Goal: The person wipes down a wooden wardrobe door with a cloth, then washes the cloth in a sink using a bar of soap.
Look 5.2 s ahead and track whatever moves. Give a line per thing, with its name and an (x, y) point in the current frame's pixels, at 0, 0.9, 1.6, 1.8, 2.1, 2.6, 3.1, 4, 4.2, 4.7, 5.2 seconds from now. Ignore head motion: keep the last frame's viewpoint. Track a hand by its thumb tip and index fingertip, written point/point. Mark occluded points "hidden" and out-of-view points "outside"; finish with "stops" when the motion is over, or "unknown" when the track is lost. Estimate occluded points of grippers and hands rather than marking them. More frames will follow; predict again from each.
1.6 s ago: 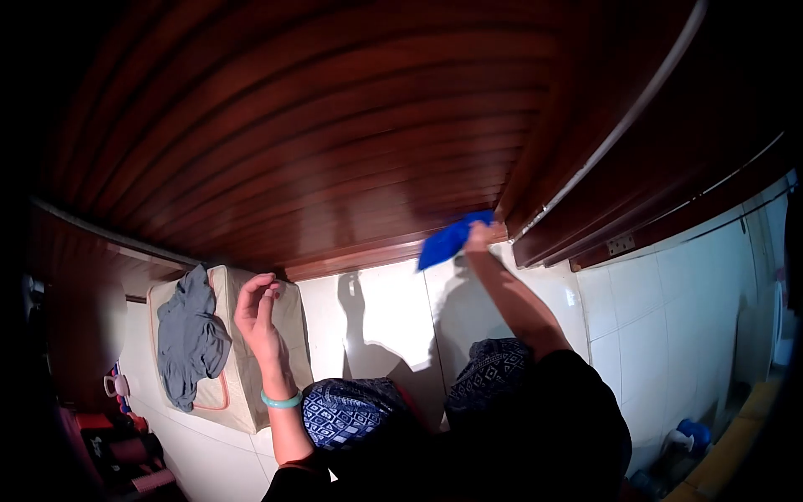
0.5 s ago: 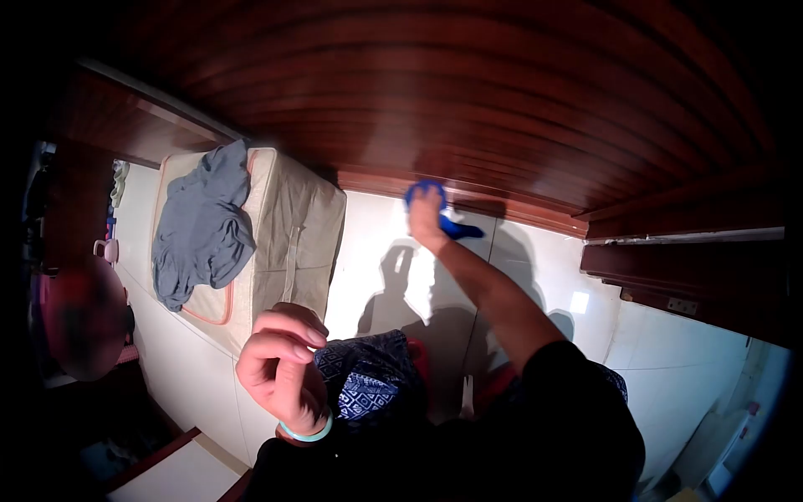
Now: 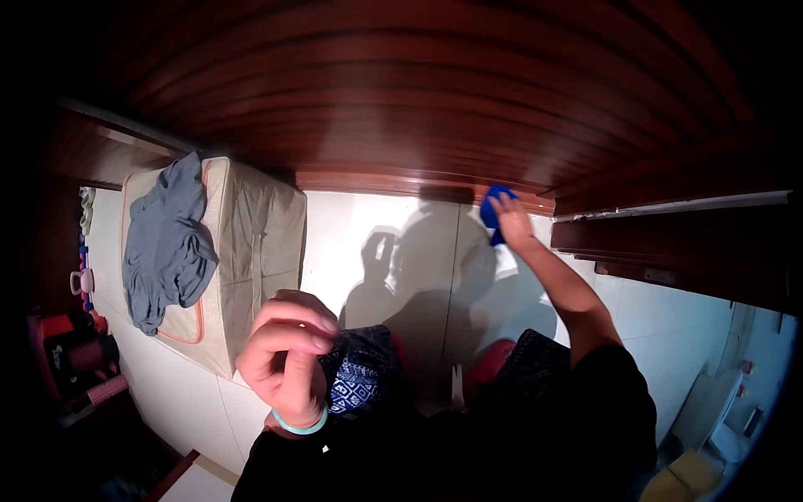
blue cloth: (496, 210) (391, 209) (325, 190) (348, 191) (470, 200) (540, 227) (514, 188) (523, 212) (547, 212) (744, 130) hidden
beige fabric storage bag: (216, 257) (216, 266) (229, 265) (227, 267) (231, 273) (229, 272) (213, 274) stops
left hand: (312, 333)/(318, 344) (252, 195)/(233, 176) (286, 261)/(273, 239) (282, 260)/(266, 239) (282, 260)/(266, 237) (299, 243)/(290, 216) (484, 232)/(464, 159) (512, 210)/(529, 179) (546, 184)/(523, 154) (582, 70)/(592, 24) (316, 9)/outside
right hand: (501, 215)/(492, 198) (401, 214)/(394, 197) (299, 198)/(287, 186) (339, 197)/(328, 185) (469, 212)/(459, 195) (543, 213)/(538, 211) (540, 193)/(508, 168) (570, 182)/(530, 176) (580, 197)/(554, 175) (698, 121)/(750, 122) unknown

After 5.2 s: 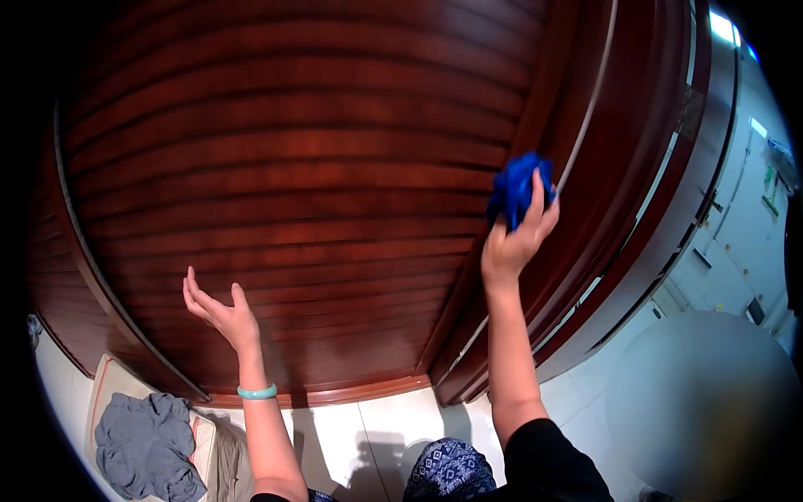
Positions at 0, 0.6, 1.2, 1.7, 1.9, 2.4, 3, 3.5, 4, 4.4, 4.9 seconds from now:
blue cloth: (521, 190) (454, 278) (219, 234) (151, 298) (202, 311) (439, 301) (297, 383) (143, 300) (202, 373) (218, 388) (287, 395)
left hand: (232, 287)/(191, 269) (223, 295)/(187, 280) (237, 346)/(223, 353) (240, 355)/(223, 354) (244, 356)/(222, 354) (257, 362)/(235, 358) (207, 386)/(195, 364) (102, 281)/(94, 244) (102, 285)/(97, 244) (101, 283)/(97, 243) (106, 274)/(101, 244)
right hand: (507, 216)/(530, 176) (449, 302)/(453, 269) (227, 247)/(200, 228) (157, 324)/(147, 315) (212, 330)/(203, 324) (443, 321)/(433, 300) (303, 377)/(284, 363) (140, 324)/(132, 308) (200, 391)/(192, 381) (219, 405)/(211, 397) (283, 408)/(278, 401)

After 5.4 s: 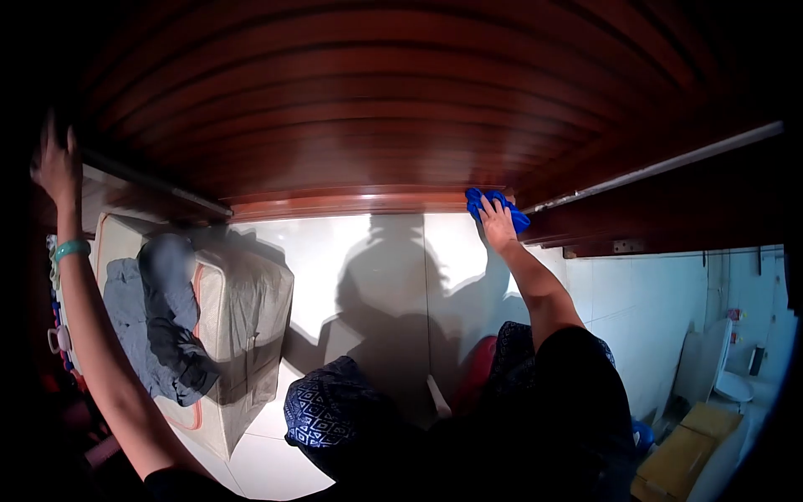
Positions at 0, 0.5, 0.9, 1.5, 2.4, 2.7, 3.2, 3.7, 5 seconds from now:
blue cloth: (497, 210) (505, 212) (507, 195) (513, 207) (519, 233) (595, 230) hidden hidden hidden
right hand: (485, 221)/(482, 209) (495, 219)/(493, 211) (509, 188)/(521, 193) (498, 202)/(503, 200) (522, 229)/(505, 228) (624, 231)/(579, 203) unknown

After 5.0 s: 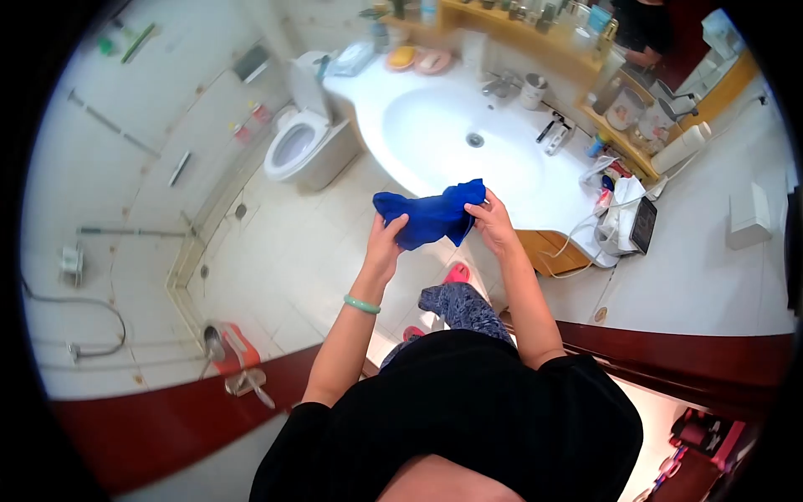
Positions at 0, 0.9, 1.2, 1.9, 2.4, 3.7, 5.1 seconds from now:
blue cloth: (432, 215) (477, 118) (480, 114) (472, 123) (478, 127) (472, 132) (465, 126)
left hand: (404, 215)/(402, 204) (472, 103)/(477, 110) (485, 105)/(485, 105) (465, 107)/(477, 120) (480, 116)/(483, 124) (463, 127)/(466, 131) (442, 123)/(441, 104)
right hand: (467, 205)/(467, 188) (525, 77)/(514, 86) (507, 109)/(500, 122) (472, 112)/(475, 116) (480, 111)/(486, 120) (488, 114)/(484, 117) (482, 153)/(495, 130)

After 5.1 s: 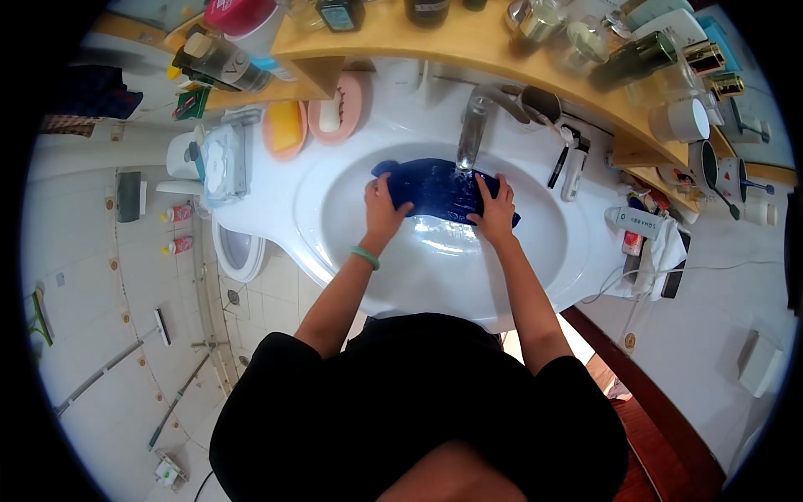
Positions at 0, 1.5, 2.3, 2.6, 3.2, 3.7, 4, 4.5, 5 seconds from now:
blue cloth: (438, 190) (446, 202) (444, 185) (456, 195) (441, 186) (419, 179) (423, 184) (467, 191) (457, 186)
left hand: (405, 200)/(389, 172) (437, 169)/(448, 175) (433, 163)/(454, 174) (443, 168)/(458, 172) (411, 166)/(415, 167) (385, 173)/(380, 166) (385, 178)/(385, 156) (412, 182)/(420, 165) (403, 154)/(398, 143)
right hand: (475, 217)/(482, 177) (441, 172)/(450, 170) (423, 196)/(430, 183) (450, 169)/(463, 167) (469, 161)/(461, 164) (463, 179)/(461, 168) (472, 201)/(469, 188) (515, 180)/(511, 176) (502, 208)/(503, 183)

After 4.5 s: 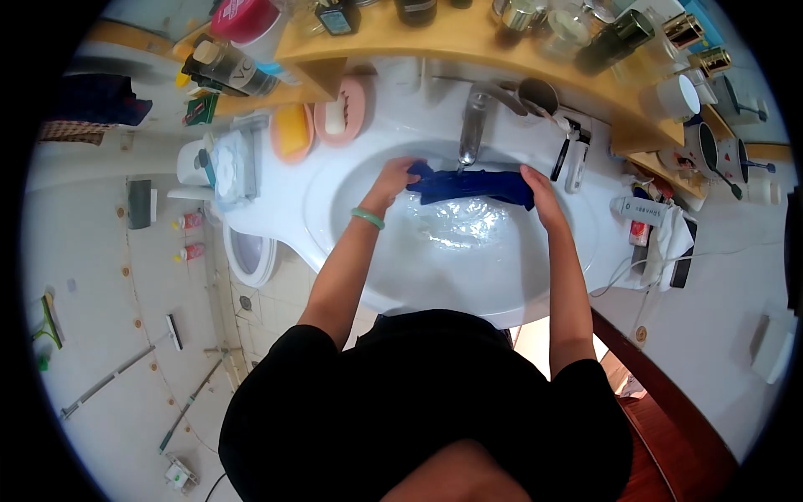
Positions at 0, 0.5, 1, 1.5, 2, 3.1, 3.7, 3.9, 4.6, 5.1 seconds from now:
blue cloth: (470, 186) (460, 180) (444, 181) (453, 189) (448, 238) (424, 250) (424, 250) (424, 250) (444, 241) (450, 242)
yellow soap bar: (291, 129) (291, 129) (291, 129) (291, 129) (291, 129) (290, 124) (285, 120) (332, 164) (478, 235) (414, 240)
left hand: (418, 180)/(425, 163) (406, 151)/(401, 141) (379, 155)/(371, 146) (401, 205)/(409, 172) (393, 253)/(401, 239) (300, 137)/(277, 131) (312, 123)/(279, 125) (347, 177)/(339, 157) (389, 227)/(385, 205) (396, 258)/(391, 220)
right hand: (517, 174)/(514, 171) (507, 202)/(507, 178) (507, 172)/(507, 165) (522, 222)/(515, 193) (509, 255)/(513, 239) (491, 194)/(490, 168) (473, 250)/(470, 234) (439, 254)/(439, 236) (470, 254)/(475, 229) (428, 241)/(416, 219)

